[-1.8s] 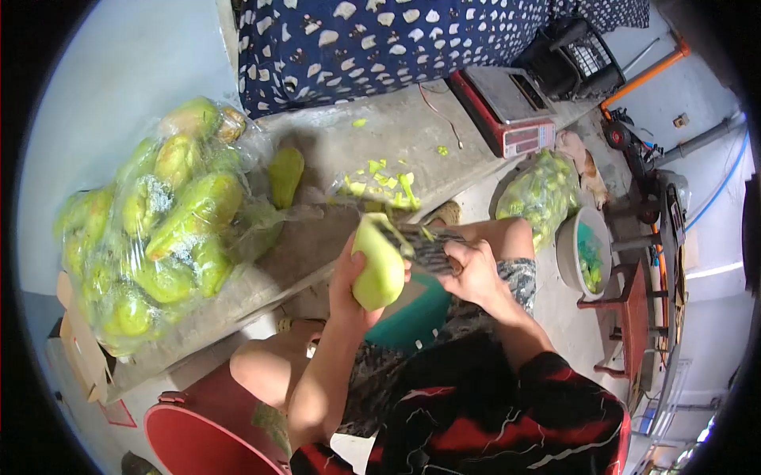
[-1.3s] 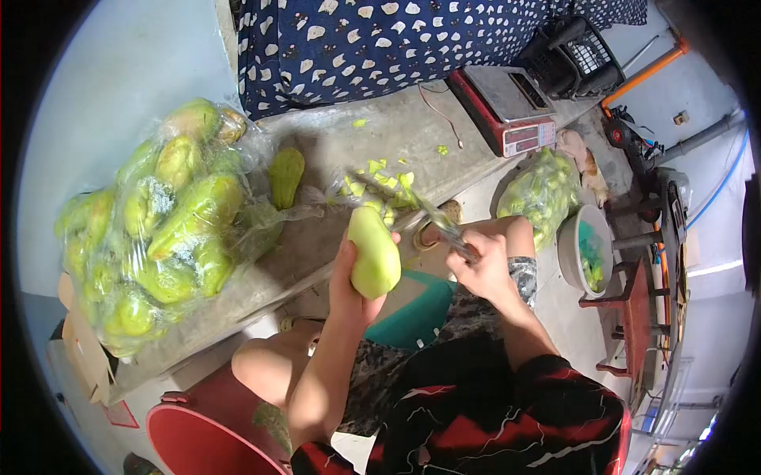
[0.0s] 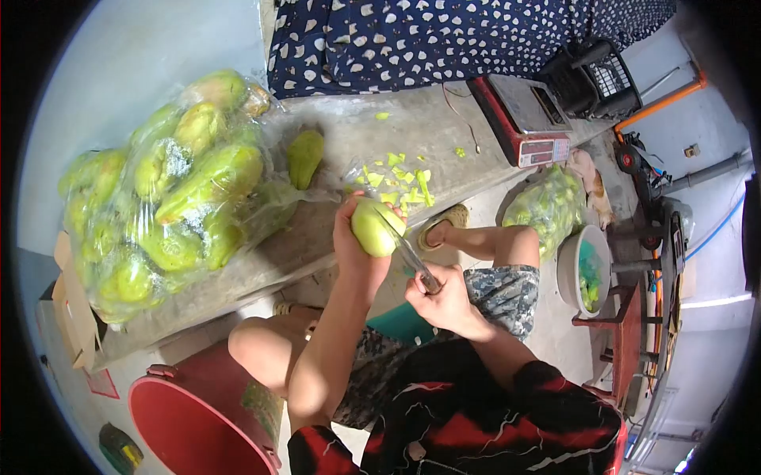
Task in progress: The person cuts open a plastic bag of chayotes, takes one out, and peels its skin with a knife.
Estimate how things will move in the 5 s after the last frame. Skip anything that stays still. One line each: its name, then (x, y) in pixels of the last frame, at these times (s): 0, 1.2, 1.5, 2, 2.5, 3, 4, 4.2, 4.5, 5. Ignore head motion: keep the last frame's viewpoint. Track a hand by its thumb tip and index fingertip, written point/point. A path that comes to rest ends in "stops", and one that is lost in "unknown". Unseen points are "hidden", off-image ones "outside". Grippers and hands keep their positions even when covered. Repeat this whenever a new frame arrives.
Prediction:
cleaver with black patterned blade: (409, 254) (413, 256) (414, 256) (414, 244) (465, 246) (455, 247) (446, 230) (437, 225) (430, 224) (418, 225)
peeled chayote, cut down to a half: (375, 228) (376, 234) (379, 236) (385, 237) (414, 259) (414, 266) (423, 244) (422, 251) (423, 250) (428, 249)
left hand: (353, 203)/(365, 193) (353, 205)/(362, 195) (357, 206)/(363, 195) (356, 209)/(363, 202) (417, 282)/(418, 223) (420, 282)/(419, 232) (432, 264)/(424, 225) (432, 271)/(426, 234) (432, 269)/(424, 240) (431, 267)/(425, 230)
right hand: (409, 283)/(426, 291) (414, 289)/(431, 294) (412, 289)/(427, 292) (414, 281)/(428, 286) (437, 297)/(457, 294) (440, 298)/(446, 288) (430, 290)/(446, 287) (431, 294)/(450, 288) (430, 292)/(417, 274) (425, 296)/(409, 275)

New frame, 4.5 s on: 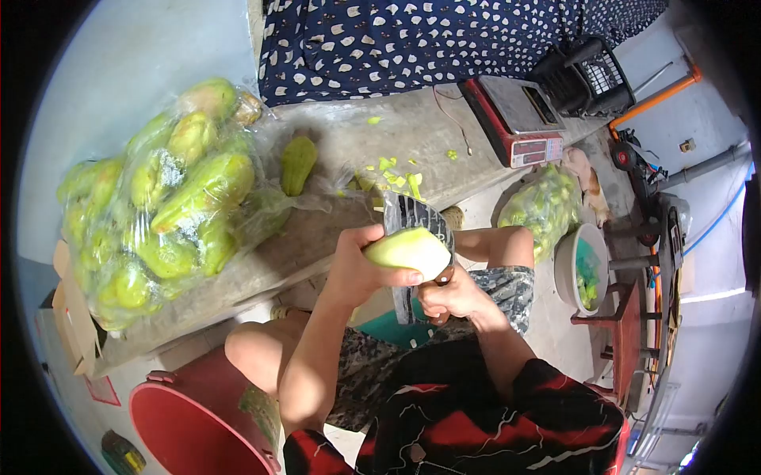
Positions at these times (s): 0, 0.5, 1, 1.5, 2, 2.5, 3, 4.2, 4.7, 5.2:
cleaver with black patterned blade: (419, 228) (407, 229) (411, 256) (392, 241) (390, 244) (396, 227) (390, 194) (439, 235) stops
peeled chayote, cut down to a half: (410, 254) (416, 252) (417, 287) (417, 266) (405, 241) (355, 186) (345, 181) (374, 203) (383, 208) (386, 209)
peeled chayote half: hidden hidden hidden hidden hidden (385, 197) (396, 166) (358, 145) stops
left hand: (420, 272)/(412, 243) (419, 270)/(413, 234) (416, 313)/(428, 230) (416, 277)/(416, 220) (374, 225)/(391, 219) (343, 182)/(359, 173) (347, 185)/(333, 167) (347, 180)/(385, 171) (356, 180)/(392, 173) (361, 184)/(391, 178)
right hand: (421, 295)/(407, 278) (415, 299)/(399, 278) (410, 319)/(400, 281) (407, 301)/(393, 273) (412, 286)/(420, 279) (399, 236)/(412, 236) (401, 187)/(412, 192) (454, 234)/(455, 245) stops

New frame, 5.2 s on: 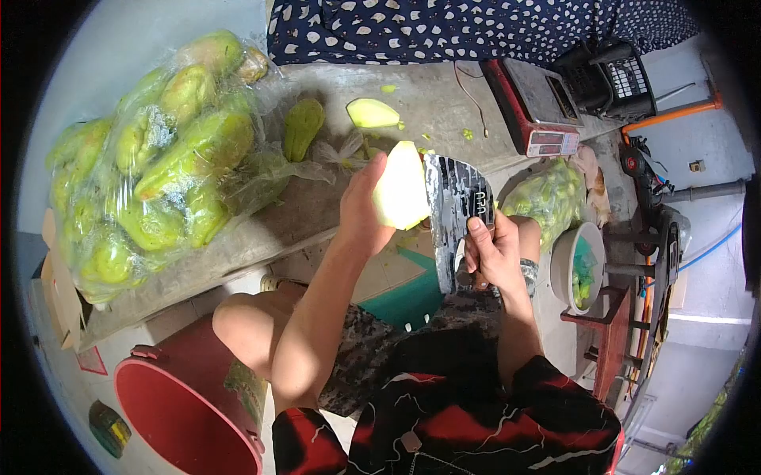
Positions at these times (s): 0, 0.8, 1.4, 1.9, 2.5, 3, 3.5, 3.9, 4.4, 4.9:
cleaver with black patterned blade: (455, 216) (453, 208) (449, 209) (404, 233) (392, 240) (388, 231) (385, 214) (389, 200) (401, 191) (397, 168)
peeled chayote, cut down to a half: (402, 186) (415, 198) (416, 205) (373, 177) (365, 182) (369, 185) (381, 186) (380, 185) (375, 173) (354, 158)
left hand: (377, 156)/(410, 152) (391, 167)/(421, 166) (396, 167)/(423, 169) (335, 164)/(369, 147) (328, 178)/(363, 153) (328, 182)/(366, 161) (347, 186)/(384, 164) (350, 178)/(386, 160) (373, 168)/(373, 137) (345, 154)/(351, 125)
right hand: (472, 221)/(474, 231) (467, 215)/(465, 227) (463, 215)/(462, 223) (424, 269)/(434, 260) (413, 275)/(420, 267) (409, 268)/(415, 260) (405, 256)/(416, 251) (407, 249)/(420, 238) (413, 227)/(430, 227) (417, 201)/(418, 172)

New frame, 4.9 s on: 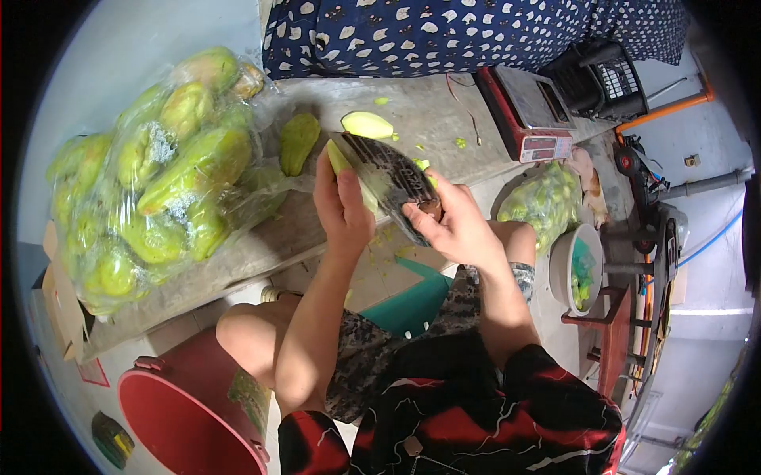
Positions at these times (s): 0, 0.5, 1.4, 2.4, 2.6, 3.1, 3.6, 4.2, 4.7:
cleaver with black patterned blade: (390, 180) (432, 183) (433, 203) (434, 203) (430, 208) (430, 208) (420, 211) (415, 208) (413, 208)
peeled chayote, cut down to a half: (348, 172) (354, 174) (364, 178) (366, 179) (367, 180) (367, 182) (374, 186) stops
left hand: (340, 169)/(345, 140) (311, 154)/(359, 131) (326, 153)/(369, 142) (329, 152)/(374, 143) (330, 154)/(373, 143) (329, 157)/(372, 144) (337, 160)/(376, 149) (344, 157)/(382, 148) (345, 159)/(379, 151)
right hand: (410, 212)/(411, 184) (444, 198)/(442, 188) (445, 214)/(447, 213) (446, 214)/(449, 213) (442, 217)/(444, 216) (441, 217)/(444, 217) (430, 221)/(433, 220) (423, 217)/(425, 215) (419, 216)/(421, 215)

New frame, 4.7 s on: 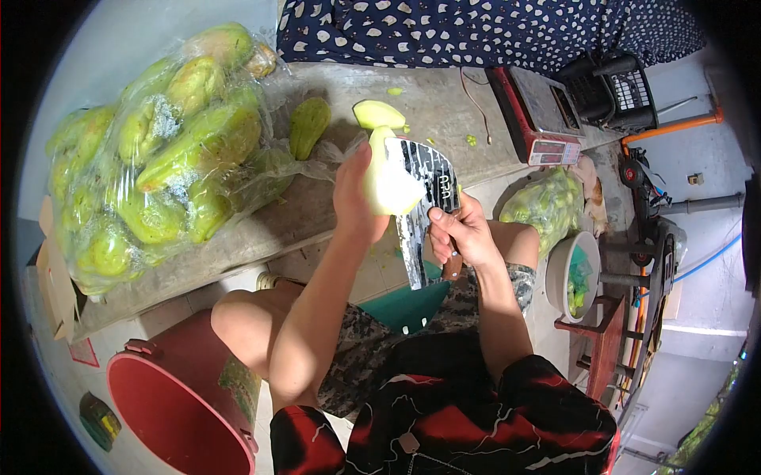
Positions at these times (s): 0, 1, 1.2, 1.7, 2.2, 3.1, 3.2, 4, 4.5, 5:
cleaver with black patterned blade: (426, 202) (477, 158) (469, 169) (447, 205) (487, 193) (483, 208) (483, 206) (476, 227) (471, 227) (475, 217)
peeled chayote, cut down to a half: (389, 176) (377, 166) (372, 168) (406, 196) (399, 193) hidden hidden hidden hidden hidden
peeled chayote half: (379, 115) (379, 115) (379, 115) (379, 115) (379, 115) (379, 115) (379, 115) (388, 116) (381, 108) (428, 173)
left hand: (361, 146)/(395, 140) (335, 139)/(382, 123) (337, 145)/(380, 128) (424, 195)/(424, 183) (388, 169)/(413, 166) (173, 384)/(171, 377) (172, 378)/(173, 374) (385, 131)/(396, 105) (387, 120)/(373, 104) (405, 133)/(439, 139)
right hand: (432, 210)/(433, 210) (477, 166)/(478, 169) (473, 173)/(475, 178) (469, 233)/(479, 232) (492, 221)/(499, 221) (483, 221)/(485, 226) (482, 220)/(482, 223) (478, 242)/(479, 236) (472, 241)/(475, 236) (490, 221)/(488, 234)

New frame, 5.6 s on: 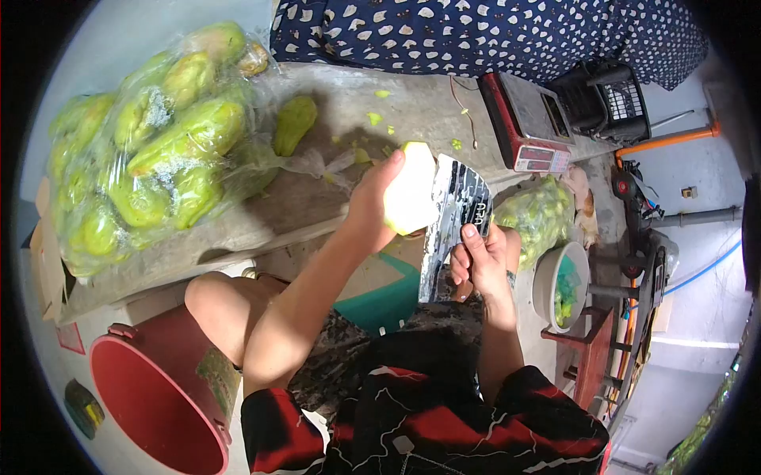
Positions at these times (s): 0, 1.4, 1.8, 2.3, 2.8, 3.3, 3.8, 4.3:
cleaver with black patterned blade: (454, 220) (436, 209) (433, 204) (421, 200) (364, 227) (362, 205) (360, 189) (416, 188)
peeled chayote half: (410, 189) (401, 196) (389, 179) (348, 164) (332, 163) (341, 165) (351, 165) (366, 171)
left hand: (391, 152)/(424, 156) (394, 167)/(421, 165) (403, 166)/(396, 161) (311, 142)/(348, 130) (297, 150)/(324, 131) (308, 154)/(334, 134) (320, 155)/(349, 140) (351, 140)/(378, 141)
right hand: (468, 226)/(466, 235) (417, 228)/(428, 239) (414, 224)/(426, 232) (421, 226)/(435, 229) (381, 266)/(387, 256) (377, 250)/(384, 241) (380, 238)/(387, 229) (414, 214)/(422, 209)

